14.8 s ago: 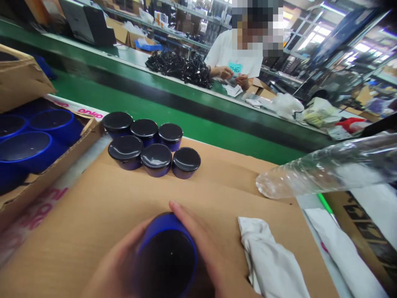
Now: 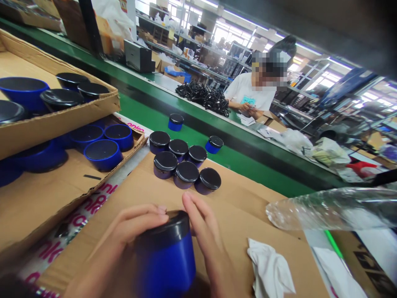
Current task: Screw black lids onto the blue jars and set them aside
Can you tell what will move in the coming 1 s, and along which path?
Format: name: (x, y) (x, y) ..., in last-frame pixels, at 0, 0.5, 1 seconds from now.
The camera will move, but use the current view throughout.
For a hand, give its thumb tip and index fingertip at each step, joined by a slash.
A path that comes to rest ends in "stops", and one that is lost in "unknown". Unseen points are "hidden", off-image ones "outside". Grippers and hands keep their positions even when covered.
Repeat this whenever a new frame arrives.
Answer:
blue jar with black lid: (166, 252) (171, 245) (182, 254)
right hand: (175, 268)/(183, 200) (138, 266)/(173, 179) (201, 215)/(172, 197)

